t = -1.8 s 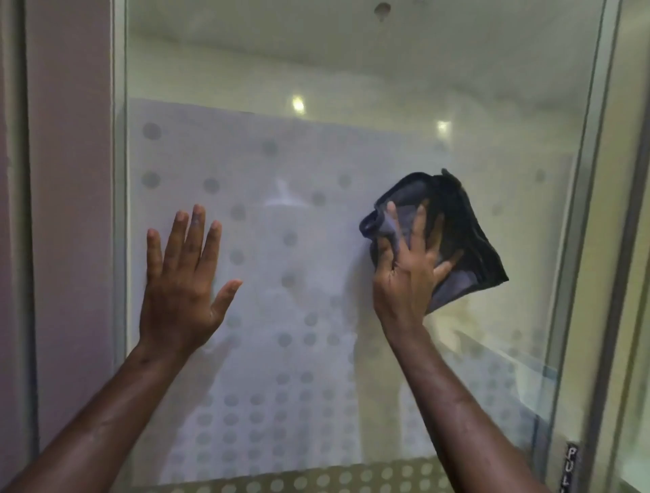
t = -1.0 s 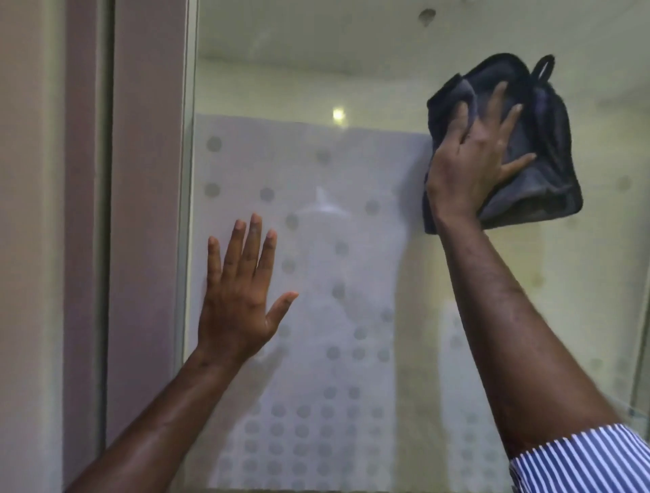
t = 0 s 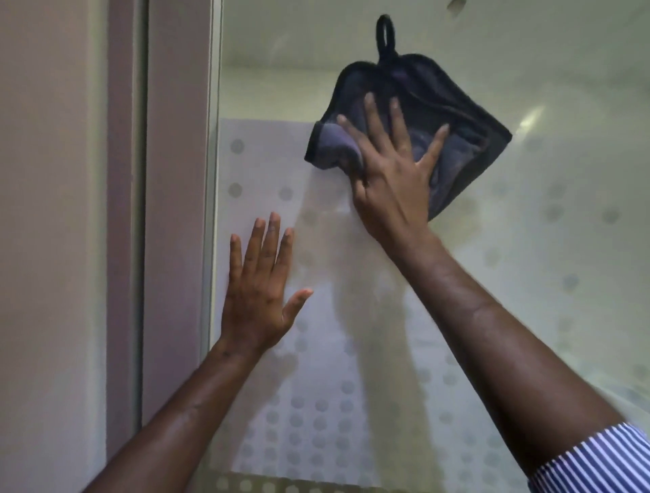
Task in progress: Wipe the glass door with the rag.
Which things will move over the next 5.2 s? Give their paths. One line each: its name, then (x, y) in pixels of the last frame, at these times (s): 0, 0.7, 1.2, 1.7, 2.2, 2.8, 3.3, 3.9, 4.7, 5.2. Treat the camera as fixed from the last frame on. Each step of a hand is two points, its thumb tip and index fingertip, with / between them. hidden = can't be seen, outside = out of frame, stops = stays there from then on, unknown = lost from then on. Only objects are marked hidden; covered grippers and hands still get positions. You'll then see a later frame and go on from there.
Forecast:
dark grey and purple rag: (408, 132) (483, 117) (383, 289) (379, 202) (590, 196) (512, 152) (534, 252) (362, 319) (485, 379) (379, 436)
left hand: (310, 280)/(285, 229) (309, 280)/(286, 230) (302, 289)/(283, 233) (302, 284)/(283, 234) (305, 283)/(282, 234) (303, 285)/(281, 234) (305, 287)/(283, 234) (300, 287)/(284, 233) (297, 287)/(284, 235) (294, 355)/(288, 309)
right hand: (346, 154)/(346, 115) (425, 115)/(433, 71) (347, 323)/(327, 289) (341, 229)/(320, 200) (531, 194)/(556, 147) (459, 172)/(465, 115) (477, 252)/(498, 204) (337, 356)/(309, 329) (436, 375)/(464, 332) (392, 396)/(355, 392)

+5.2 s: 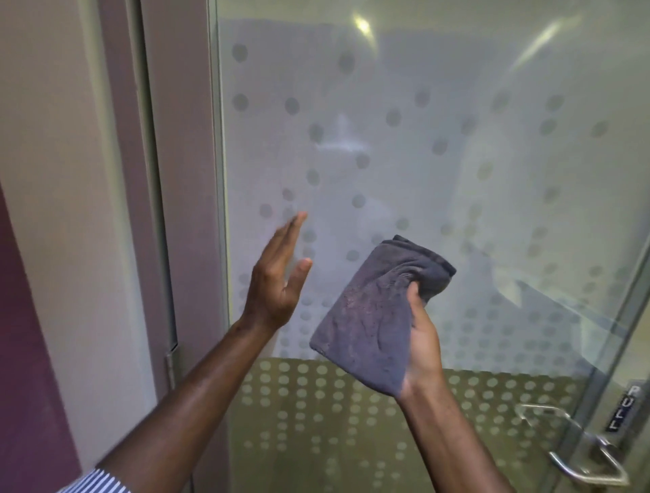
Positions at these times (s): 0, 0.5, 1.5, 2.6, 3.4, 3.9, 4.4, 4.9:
dark grey and purple rag: (378, 313) (363, 330) (378, 358) (355, 336) (383, 344) (406, 376) (476, 233) (369, 65)
left hand: (308, 251)/(299, 216) (331, 300)/(349, 314) (342, 322)/(342, 323) (302, 294)/(314, 281) (319, 319)/(338, 318) (380, 336)/(376, 342) (307, 208)/(316, 205) (266, 176)/(255, 131)
right hand: (390, 281)/(357, 285) (407, 349)/(393, 348) (428, 340)/(414, 335) (412, 318)/(415, 322) (428, 318)/(424, 317) unknown

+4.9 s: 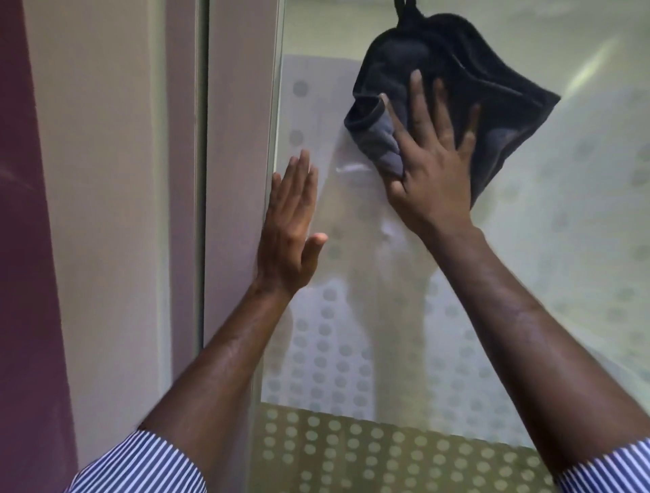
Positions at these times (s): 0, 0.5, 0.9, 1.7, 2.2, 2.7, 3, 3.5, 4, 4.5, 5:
dark grey and purple rag: (445, 107) (365, 325) (494, 86) (396, 335) (436, 412) (462, 452) (438, 478) (447, 441) (483, 409) (454, 448) (419, 436)
left hand: (326, 222)/(311, 169) (314, 224)/(300, 170) (333, 227)/(316, 175) (323, 268)/(315, 232) (379, 421)/(364, 395) (373, 402)/(393, 404) (377, 386)/(391, 406) (403, 410)/(400, 383) (386, 353)/(391, 357) (453, 360)/(463, 368) (452, 381)/(449, 378)
right hand: (382, 159)/(389, 98) (362, 362)/(333, 334) (518, 110)/(527, 51) (389, 365)/(361, 333) (417, 382)/(434, 397) (480, 392)/(464, 401) (481, 443)/(462, 437) (506, 431)/(488, 418) (597, 446)/(590, 439) (540, 394)/(534, 417) (476, 393)/(485, 305)

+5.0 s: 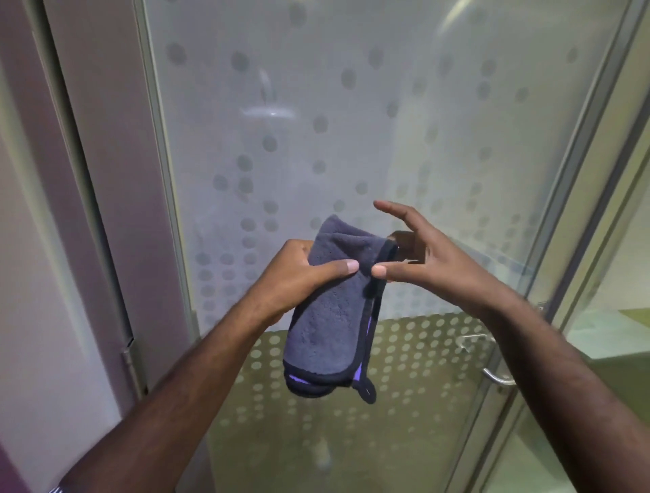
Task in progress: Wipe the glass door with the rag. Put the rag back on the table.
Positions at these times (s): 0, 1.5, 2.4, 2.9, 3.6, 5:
dark grey and purple rag: (335, 310) outside outside outside outside outside
left hand: (356, 265)/(353, 264) (619, 326)/(615, 330) outside outside outside outside
right hand: (371, 266)/(375, 202) outside outside outside outside outside

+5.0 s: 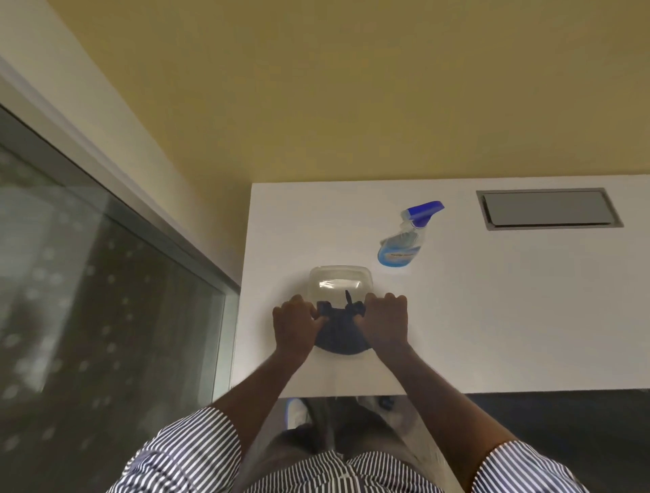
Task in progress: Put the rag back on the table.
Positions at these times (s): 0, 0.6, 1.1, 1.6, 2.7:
blue spray bottle: (405, 239) (405, 239) (405, 239) (407, 237) (344, 255)
left hand: (327, 313)/(312, 315) (329, 316)/(312, 309) (376, 275)/(365, 242) (404, 257)/(394, 240) (342, 271)/(334, 253)
right hand: (361, 324)/(372, 324) (356, 329)/(367, 309) (436, 241)/(459, 217) (413, 228)/(408, 212) (344, 242)/(346, 228)

